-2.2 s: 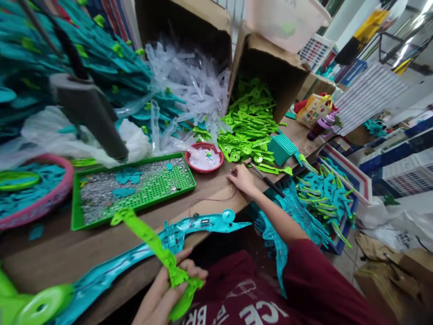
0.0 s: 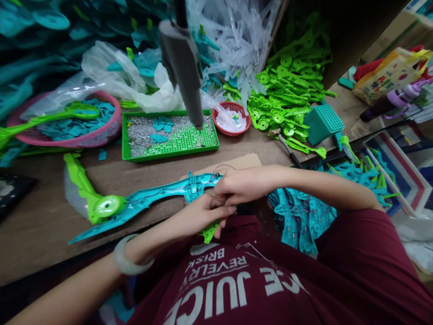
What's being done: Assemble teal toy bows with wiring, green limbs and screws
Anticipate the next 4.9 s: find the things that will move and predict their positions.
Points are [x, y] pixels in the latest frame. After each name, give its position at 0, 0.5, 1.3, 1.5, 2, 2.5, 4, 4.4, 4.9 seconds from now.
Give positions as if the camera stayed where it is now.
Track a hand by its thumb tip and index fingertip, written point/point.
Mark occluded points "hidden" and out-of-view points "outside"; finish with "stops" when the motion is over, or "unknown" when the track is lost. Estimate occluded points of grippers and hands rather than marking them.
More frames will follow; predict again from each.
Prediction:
lime green bow limb: [212, 227] [221, 189] [186, 154] [189, 159] [174, 142] [189, 155] [196, 206] stops
thin red and black wire: [223, 169] [223, 167] [218, 166] [215, 167] [218, 160] [222, 158] [201, 171] [201, 167] [204, 165]
left hand: [240, 211]/[226, 226] [231, 190]/[229, 196] [189, 165]/[195, 157] [195, 170]/[204, 167] [177, 161]/[184, 149] [203, 164]/[202, 152] [226, 203]/[219, 203] [229, 201]/[213, 208] [229, 193]/[219, 204]
right hand: [228, 205]/[232, 208] [237, 171]/[231, 164] [227, 157]/[232, 162] [224, 150]/[231, 154] [237, 159]/[242, 162] [244, 156]/[249, 158] [216, 188]/[219, 189] [213, 184]/[219, 184] [216, 183]/[222, 184]

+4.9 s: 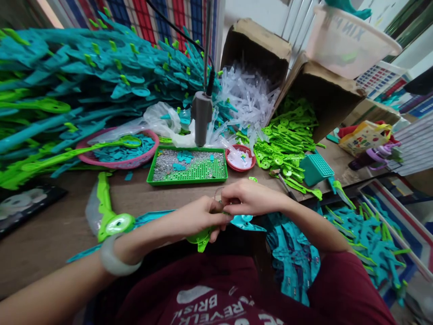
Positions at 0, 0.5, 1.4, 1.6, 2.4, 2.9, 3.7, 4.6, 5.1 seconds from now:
lime green bow limb: [208, 231] [218, 192] [222, 189] [227, 197] [228, 207] [228, 202] [232, 202] [232, 205] [237, 207]
thin red and black wire: [219, 193] [233, 187] [229, 201] [230, 229] [236, 235] [230, 235] [222, 193] stops
left hand: [237, 220]/[226, 231] [224, 197]/[223, 205] [227, 202]/[232, 198] [232, 209]/[231, 219] [232, 215]/[234, 226] [233, 203]/[228, 218] [226, 212]/[224, 219] [224, 217]/[223, 224] [233, 216]/[233, 228]
right hand: [226, 210]/[231, 211] [241, 182]/[238, 183] [234, 198]/[232, 199] [235, 195]/[237, 196] [240, 191]/[239, 193] [237, 195]/[231, 195] [237, 201]/[234, 201] [237, 204]/[232, 207] [237, 205]/[238, 199]

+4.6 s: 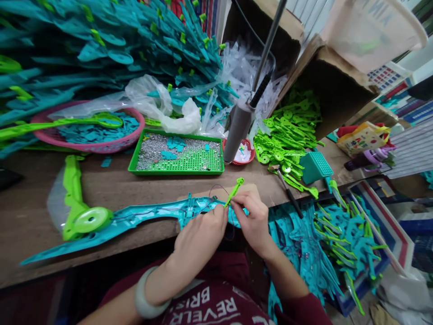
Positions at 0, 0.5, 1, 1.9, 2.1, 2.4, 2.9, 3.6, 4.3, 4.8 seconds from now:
lime green bow limb: [228, 202] [234, 205] [323, 176] [252, 201] [251, 202] [251, 201] [249, 200] stops
thin red and black wire: [217, 190] [219, 191] [262, 180] [213, 192] [213, 191] [212, 189] [209, 189] [207, 187] [203, 191] [202, 190]
left hand: [219, 214]/[216, 221] [229, 214]/[227, 227] [268, 207]/[261, 179] [232, 222]/[235, 223] [234, 223]/[238, 225] [233, 219]/[235, 221] [232, 211]/[231, 215] [230, 213]/[230, 216] [227, 212]/[220, 221] [222, 207]/[217, 213]
right hand: [234, 203]/[229, 205] [235, 204]/[236, 197] [338, 184]/[341, 173] [259, 198]/[257, 194] [252, 210]/[247, 210] [252, 210]/[246, 213] [245, 209]/[244, 211] [243, 201]/[241, 203] [242, 202]/[240, 204] [237, 212]/[237, 212]

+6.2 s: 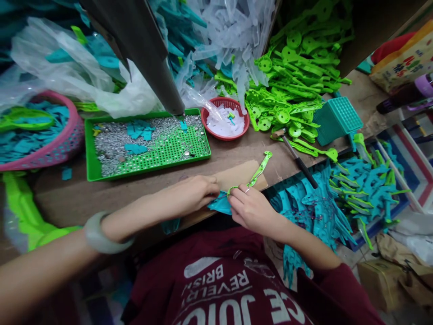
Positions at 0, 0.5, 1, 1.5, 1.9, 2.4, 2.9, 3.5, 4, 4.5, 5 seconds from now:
teal bow body with green limb: [145, 227] [147, 226] [136, 214] stops
left hand: [216, 198]/[214, 205] [215, 193]/[213, 198] [222, 208]/[225, 204] [225, 209]/[224, 207] [223, 209]/[224, 205] [224, 209]/[226, 201] stops
right hand: [231, 209]/[227, 203] [229, 211]/[223, 200] [235, 212]/[227, 202] [237, 191]/[240, 193] [238, 194]/[239, 196] [237, 195]/[239, 198] [241, 192]/[242, 195] [253, 190]/[244, 186] [250, 185]/[249, 186] [244, 189]/[245, 188] [246, 191]/[248, 190]

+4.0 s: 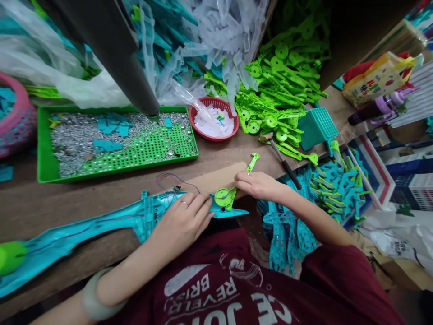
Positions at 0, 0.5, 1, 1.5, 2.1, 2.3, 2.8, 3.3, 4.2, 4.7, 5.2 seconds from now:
teal bow body with green limb: [108, 219] [108, 219] [108, 219] [108, 219] [108, 219] [108, 219] [108, 219] [108, 219] [88, 231] [106, 225] [106, 225]
left hand: [213, 210]/[213, 203] [212, 211]/[215, 202] [212, 211]/[214, 201] [212, 211]/[214, 202] [217, 202]/[214, 202] [216, 202]/[215, 203] [218, 199]/[216, 202] [219, 197]/[215, 203] [193, 200]/[201, 199] [209, 207]/[213, 202] [223, 216]/[222, 204]
right hand: [239, 187]/[237, 188] [232, 191]/[233, 190] [234, 193]/[236, 193] [237, 193]/[235, 193] [231, 193]/[235, 193] [233, 191]/[236, 193] [235, 189]/[234, 190] [229, 190]/[235, 191] [228, 193]/[227, 196] [232, 197]/[229, 198] [240, 193]/[231, 187]

